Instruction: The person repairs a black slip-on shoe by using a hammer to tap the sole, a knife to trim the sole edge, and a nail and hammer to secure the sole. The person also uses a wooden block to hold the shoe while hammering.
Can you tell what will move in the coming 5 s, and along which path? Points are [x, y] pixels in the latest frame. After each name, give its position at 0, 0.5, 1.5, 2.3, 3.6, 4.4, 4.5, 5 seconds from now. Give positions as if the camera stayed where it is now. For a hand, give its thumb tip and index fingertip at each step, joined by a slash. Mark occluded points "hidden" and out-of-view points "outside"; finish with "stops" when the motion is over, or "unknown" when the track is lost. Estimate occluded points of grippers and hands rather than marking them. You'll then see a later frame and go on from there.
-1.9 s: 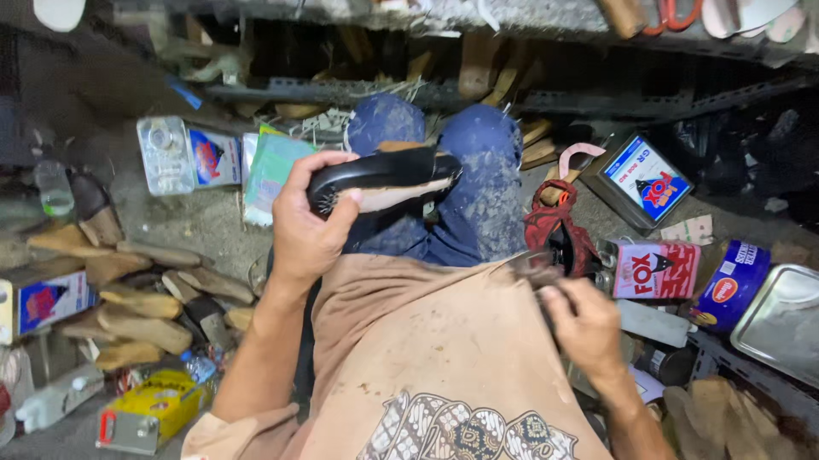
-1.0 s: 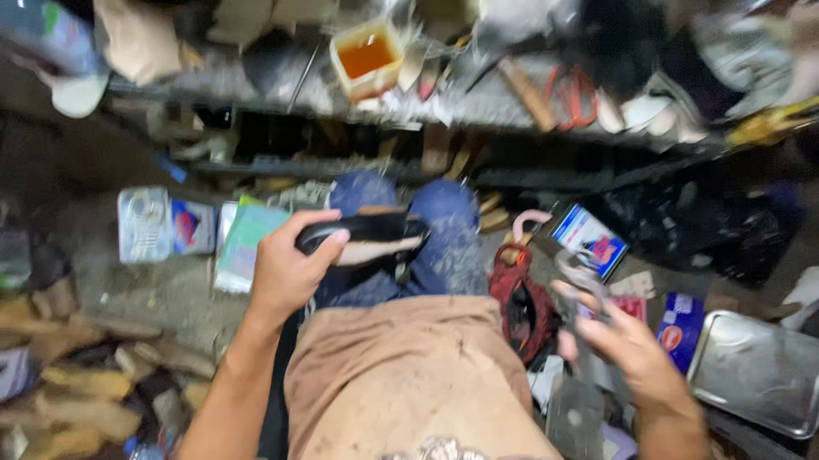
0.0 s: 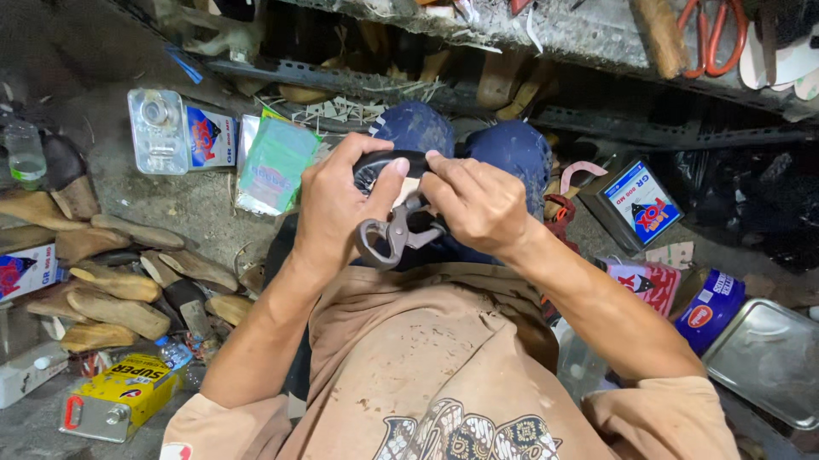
black slip-on shoe on wooden last: [394, 176] [414, 205] [436, 221] [451, 200] [453, 186] [451, 200] [452, 197] [457, 198]
metal lasting pincers: [407, 234] [453, 263] [442, 286] [460, 289] [460, 231] [470, 242] [470, 240] [462, 248]
left hand: [399, 159]/[390, 144] [392, 224]/[391, 200] [409, 258]/[407, 232] [395, 221]/[404, 196] [410, 210]/[414, 182] [402, 229]/[412, 201] [403, 228]/[414, 199] [418, 230]/[421, 200]
right hand: [420, 190]/[423, 178] [458, 284]/[453, 256] [466, 314]/[457, 285] [465, 322]/[463, 288] [460, 249]/[459, 243] [502, 266]/[492, 238] [501, 266]/[490, 237] [483, 278]/[487, 257]

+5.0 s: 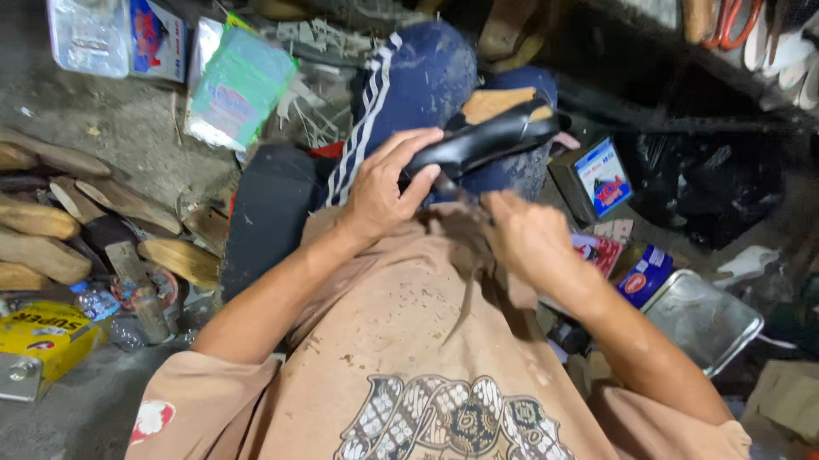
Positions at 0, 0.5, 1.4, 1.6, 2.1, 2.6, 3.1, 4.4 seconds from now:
black slip-on shoe on wooden last: [484, 135] [493, 137] [489, 131] [492, 126] [500, 131] [502, 138] [453, 171] [432, 166]
metal lasting pincers: [463, 197] [475, 188] [483, 183] [477, 180] [469, 193] [473, 205] [506, 269] [506, 269]
wooden-handled cobbler's hammer: [699, 18] [699, 18] [699, 18] [699, 18] [699, 18] [699, 18] outside [523, 181]
left hand: [435, 168]/[442, 134] [434, 165]/[444, 133] [442, 161]/[445, 127] [441, 154]/[445, 121] [461, 167]/[458, 125] [469, 178]/[455, 125] [455, 153]/[423, 150] [415, 166]/[407, 122]
right hand: [483, 229]/[488, 209] [495, 215]/[497, 194] [497, 211]/[497, 198] [483, 199]/[488, 187] [480, 216]/[488, 206] [482, 222]/[481, 220] outside [504, 184]/[492, 174]

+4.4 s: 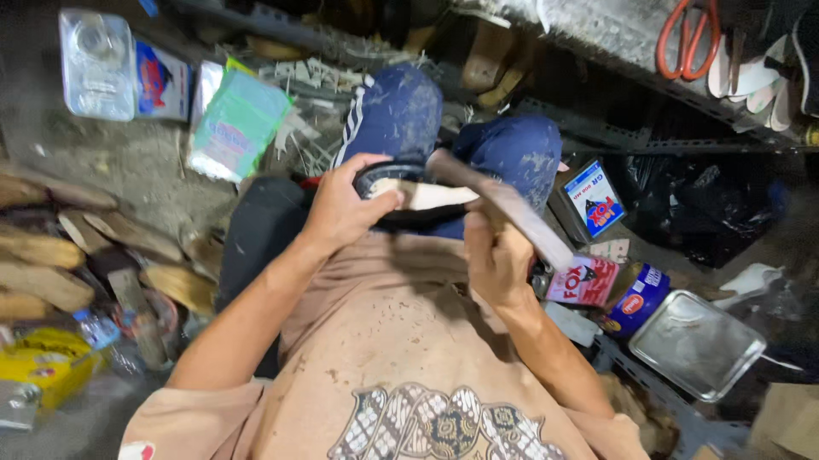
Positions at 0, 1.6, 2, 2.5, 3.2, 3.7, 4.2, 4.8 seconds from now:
black slip-on shoe on wooden last: [416, 195] [424, 198] [436, 177] [483, 177] [476, 177] [481, 180] [443, 168] [363, 145]
wooden-handled cobbler's hammer: [496, 211] [481, 225] [585, 238] [590, 246] [602, 190] [606, 156] [628, 102] [658, 30]
left hand: [400, 196]/[392, 155] [398, 187]/[393, 147] [470, 187]/[442, 135] [447, 214]/[442, 152] [441, 206]/[435, 175] [440, 207]/[436, 174] [428, 198]/[432, 182] [301, 110]/[382, 99]
right hand: [478, 215]/[469, 204] [526, 199]/[529, 223] [567, 232]/[539, 259] [569, 245]/[566, 238] [586, 191]/[563, 222] [590, 163]/[591, 194] unknown

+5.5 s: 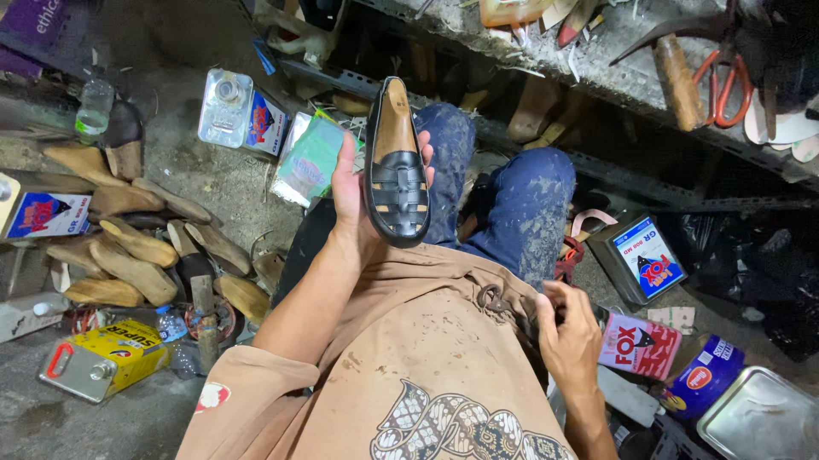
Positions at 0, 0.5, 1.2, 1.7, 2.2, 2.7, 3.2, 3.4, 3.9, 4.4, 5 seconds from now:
black slip-on shoe on wooden last: [397, 164] [411, 174] [431, 206] [441, 210] [431, 183] [403, 163] [410, 168] [404, 166] [388, 174] [382, 173] [487, 199]
wooden-handled cobbler's hammer: [674, 73] [674, 73] [674, 73] [674, 73] [674, 73] [674, 73] [674, 73] [674, 73] [674, 73] [674, 73] [664, 51]
left hand: [349, 135]/[417, 130] [367, 139]/[437, 143] [423, 238]/[428, 193] [388, 204]/[442, 186] [381, 187]/[439, 169] [348, 163]/[419, 156] [385, 176]/[421, 162] [404, 188]/[398, 156] [364, 162]/[394, 157] [349, 157]/[392, 155] [492, 226]/[483, 194]
right hand: [539, 299]/[544, 288] [469, 286]/[467, 261] [496, 268]/[490, 250] [502, 266]/[497, 250] [502, 267]/[497, 252] [502, 270]/[497, 255] [501, 269]/[497, 254] [500, 270]/[496, 254] [500, 269]/[496, 253] [501, 268]/[495, 253] [649, 73]/[678, 51]

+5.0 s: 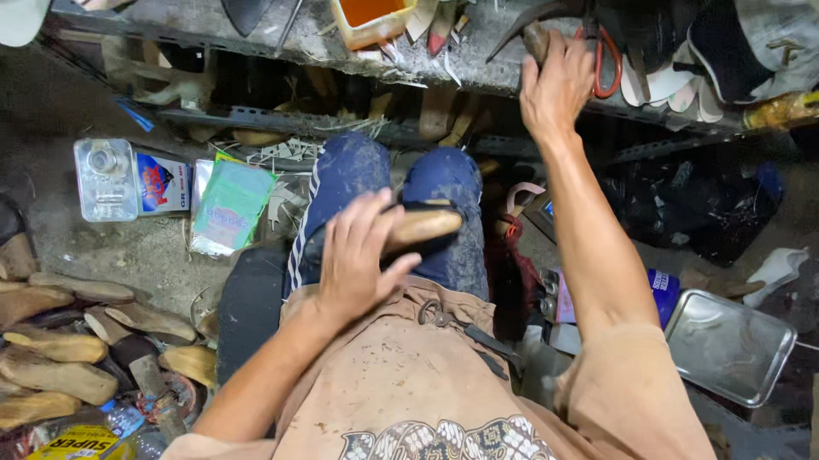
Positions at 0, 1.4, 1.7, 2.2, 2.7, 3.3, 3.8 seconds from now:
black slip-on shoe on wooden last: [403, 230] [404, 199] [407, 207] [373, 218] [327, 267] [265, 258] [260, 259]
wooden-handled cobbler's hammer: [537, 38] [510, 224] [540, 59] stops
left hand: [415, 256]/[399, 226] [434, 212]/[428, 190] [361, 235]/[331, 184] [270, 236]/[281, 213] [287, 218]/[349, 203] [211, 229]/[272, 200] [209, 230]/[269, 202]
right hand: [530, 61]/[550, 35] [500, 236]/[503, 210] [536, 78]/[547, 56] [418, 229]/[406, 203] [414, 218]/[410, 183] [425, 208]/[424, 193] [426, 208]/[426, 192]

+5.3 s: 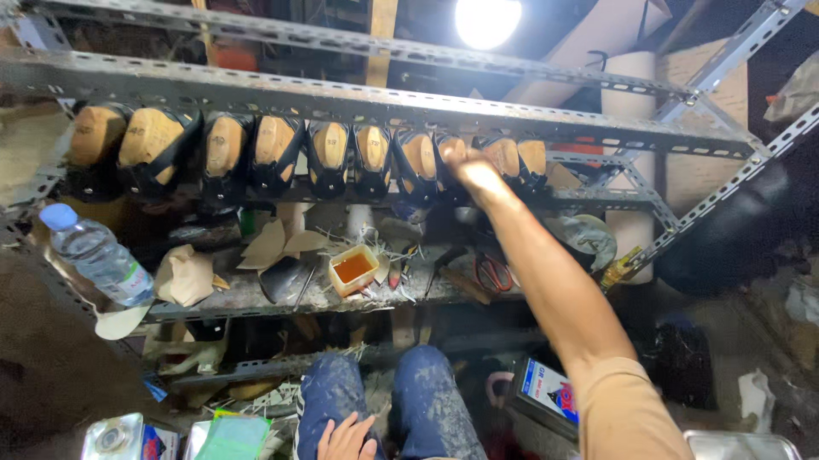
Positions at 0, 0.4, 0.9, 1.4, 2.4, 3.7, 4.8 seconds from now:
black slip-on shoe on wooden last: [452, 160] [460, 177] [460, 177] [460, 177] hidden hidden hidden
black slip-on shoe on wooden last: [502, 160] [505, 172] [504, 333] [411, 418] [413, 404] stops
flat steel knife: hidden hidden hidden hidden [534, 296] [466, 422] [486, 401]
thin metal sharpening rod: [305, 289] [305, 289] [305, 289] [305, 289] [305, 289] [428, 430] [321, 269]
left hand: [371, 434]/[375, 420] [381, 436]/[386, 419] [380, 393]/[384, 364] [416, 387]/[406, 374] [308, 300]/[295, 295] outside [409, 366]/[387, 340]
right hand: [453, 158]/[451, 164] [515, 172]/[521, 160] [542, 371]/[515, 356] [463, 381]/[454, 368] [537, 307]/[537, 303] outside [489, 412]/[481, 410]

